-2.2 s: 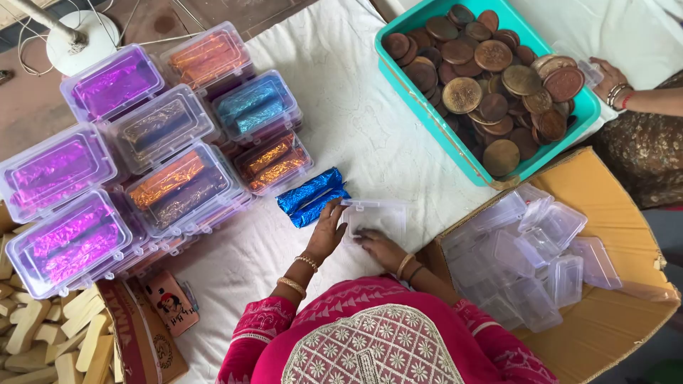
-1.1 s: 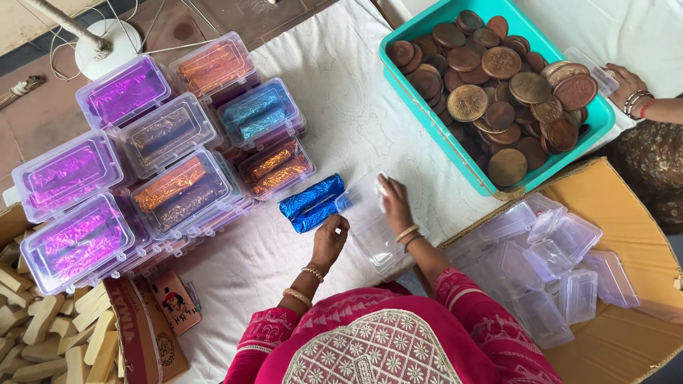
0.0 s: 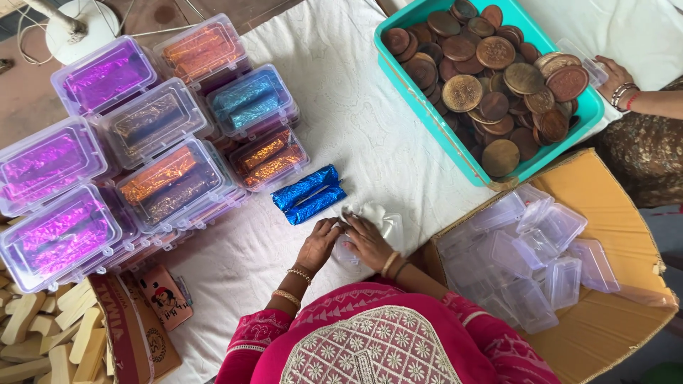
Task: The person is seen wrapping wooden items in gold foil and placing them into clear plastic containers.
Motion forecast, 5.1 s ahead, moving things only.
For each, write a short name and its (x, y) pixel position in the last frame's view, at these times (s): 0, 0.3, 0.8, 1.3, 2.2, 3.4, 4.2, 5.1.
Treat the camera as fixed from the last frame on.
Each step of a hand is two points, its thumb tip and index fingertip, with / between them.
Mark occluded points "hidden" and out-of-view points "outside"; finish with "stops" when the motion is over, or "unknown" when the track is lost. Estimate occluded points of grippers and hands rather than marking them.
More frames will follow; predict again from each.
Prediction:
clear plastic box with hinged lid: (368, 237) (371, 240) (355, 239) (354, 237) (356, 251) (359, 246) (358, 244) (334, 216)
blue foil-wrapped roll: (316, 205) (316, 205) (316, 205) (316, 205) (316, 205) (318, 208) (315, 220) (338, 224)
white wiping cloth: (365, 217) (404, 210) (416, 224) (332, 247) (168, 283) (179, 279) stops
left hand: (333, 239)/(344, 230) (338, 238)/(342, 232) (321, 223)/(313, 221) (321, 258)/(316, 250) (161, 294)/(160, 285) (316, 222)/(311, 204) (315, 237)/(307, 220) (336, 240)/(331, 220)
right hand: (346, 243)/(343, 225) (398, 226)/(397, 208) (424, 221)/(423, 214) (326, 261)/(321, 234) (349, 270)/(341, 263) (384, 227)/(381, 213) (385, 221)/(381, 212) (354, 192)/(356, 190)

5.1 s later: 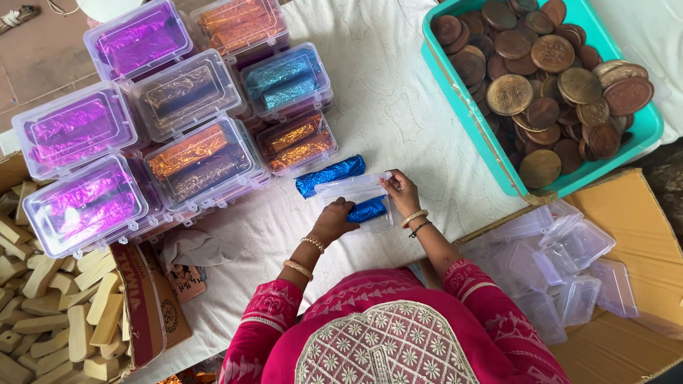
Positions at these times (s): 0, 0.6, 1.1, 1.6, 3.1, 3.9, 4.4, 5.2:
clear plastic box with hinged lid: (357, 203) (360, 208) (357, 208) (357, 208) (380, 213) (344, 191) (337, 198) (337, 198)
blue foil-wrapped roll: (361, 211) (358, 206) (358, 203) (358, 201) (376, 207) (341, 183) (333, 191) (333, 191)
blue foil-wrapped roll: (331, 175) (331, 175) (331, 175) (331, 175) (337, 172) (306, 242) (314, 250) (316, 264)
left hand: (358, 227)/(355, 207) (356, 220)/(353, 196) (355, 215)/(353, 192) (345, 212)/(353, 196) (325, 182)/(326, 168) (297, 260)/(294, 243) (303, 263)/(306, 248) (307, 283)/(299, 260)
right hand: (381, 180)/(383, 178) (382, 196)/(389, 184) (372, 212)/(380, 194) (372, 212)/(383, 190) (409, 214)/(414, 204) (372, 185)/(375, 176) (326, 257)/(321, 239) (332, 269)/(322, 252)

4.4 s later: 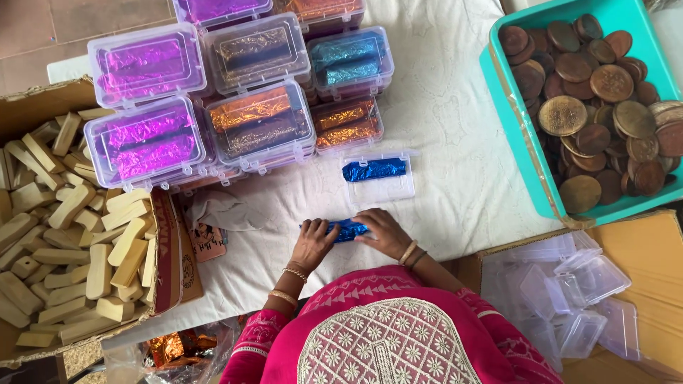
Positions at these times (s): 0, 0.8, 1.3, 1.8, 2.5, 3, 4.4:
blue foil-wrapped roll: (341, 229) (340, 244) (342, 240) (338, 239) (342, 239) (338, 238) (340, 229)
left hand: (330, 240)/(336, 225) (331, 260)/(328, 235) (333, 258)/(324, 226) (330, 257)/(326, 237) (328, 256)/(330, 237) (328, 253)/(329, 241) (331, 246)/(344, 231)
right hand: (356, 237)/(355, 217) (357, 251)/(351, 232) (353, 247)/(355, 228) (354, 248)/(358, 239) (357, 262)/(360, 252) (352, 238)/(354, 233) (357, 215)/(357, 211)

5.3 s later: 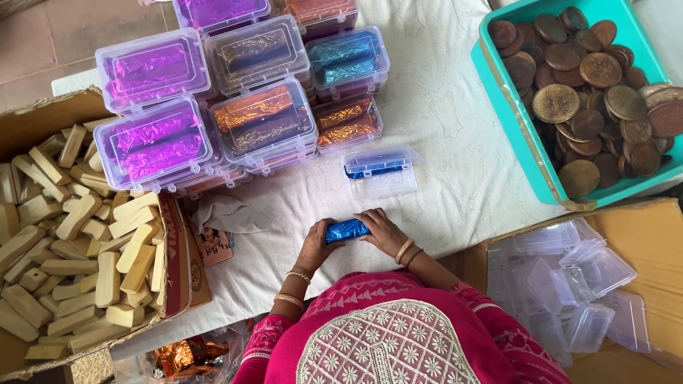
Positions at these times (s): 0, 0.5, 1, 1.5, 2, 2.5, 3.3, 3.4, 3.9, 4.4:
blue foil-wrapped roll: (347, 229) (371, 213) (386, 172) (383, 180) (384, 179) (387, 178) (385, 177) stops
left hand: (344, 244)/(335, 223) (364, 220)/(346, 208) (380, 175)/(366, 165) (378, 183)/(360, 171) (380, 178)/(364, 168) (379, 181)/(366, 174) (377, 186)/(365, 173) (379, 186)/(367, 172) (376, 187)/(366, 167) (376, 190)/(362, 162)
right hand: (359, 242)/(352, 216) (384, 215)/(389, 200) (401, 167)/(410, 160) (394, 168)/(400, 169) (400, 164)/(404, 166) (413, 172)/(408, 170) (406, 174)/(406, 162) (407, 175)/(405, 158) (399, 177)/(400, 153) (398, 174)/(396, 164)

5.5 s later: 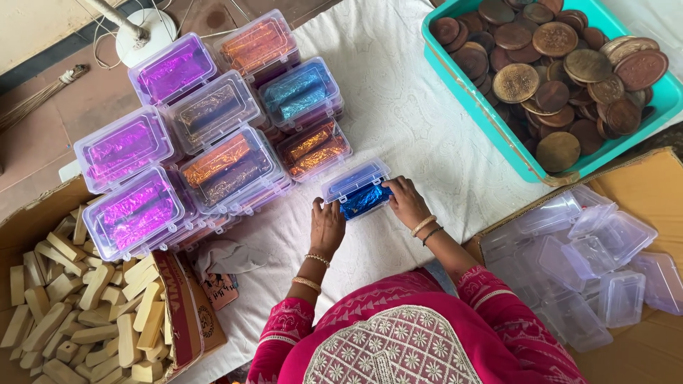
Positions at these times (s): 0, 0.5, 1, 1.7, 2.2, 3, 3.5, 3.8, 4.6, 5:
clear plastic box with hinged lid: (357, 191) (359, 192) (359, 192) (358, 194) (357, 195) (364, 197) (361, 199) (362, 199) (360, 201) (344, 195)
blue foil-wrapped roll: (362, 199) (363, 200) (363, 200) (363, 200) (361, 205) (366, 203) (364, 205) (364, 206) (363, 208) (346, 203)
left hand: (340, 215)/(337, 198) (341, 215)/(337, 200) (340, 213)/(339, 200) (338, 215)/(336, 206) (339, 219)/(337, 198) (350, 236)/(351, 211) (340, 222)/(325, 208) (344, 222)/(332, 211) (339, 228)/(329, 212) (321, 226)/(308, 205)
right hand: (392, 197)/(384, 184) (387, 205)/(386, 187) (386, 197)/(383, 184) (393, 192)/(387, 186) (378, 191)/(378, 184) (404, 201)/(401, 194) (389, 205)/(392, 188) (386, 207)/(392, 193) (392, 216)/(396, 198) (385, 203)/(387, 188)

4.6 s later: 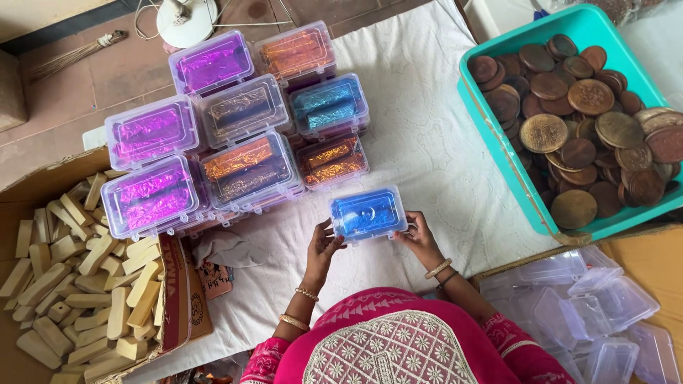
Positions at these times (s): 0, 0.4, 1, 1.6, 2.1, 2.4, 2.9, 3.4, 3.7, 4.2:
clear plastic box with hinged lid: (367, 213) (353, 206) (287, 200) (238, 103) (231, 108) (232, 106) (222, 102) stops
blue foil-wrapped roll: (364, 205) (351, 195) (283, 191) (234, 94) (226, 99) (229, 97) (218, 93) stops
blue foil-wrapped roll: (368, 221) (354, 215) (289, 212) (240, 110) (234, 116) (236, 113) (224, 111) stops
left hand: (342, 236)/(334, 219) (326, 233)/(316, 210) (253, 237)/(243, 214) (211, 131)/(200, 115) (220, 137)/(197, 127) (238, 140)/(242, 112) (262, 168)/(264, 151) (309, 311)/(307, 289) (258, 318)/(255, 310) (236, 259)/(238, 253)
right hand: (396, 233)/(402, 216) (391, 221)/(396, 206) (389, 238)/(384, 239) (387, 237)/(388, 238) (387, 239)/(389, 238) (387, 239)/(389, 238) (387, 240)/(389, 238) (386, 234)/(389, 232) (381, 231)/(385, 230) (384, 227)/(389, 226)

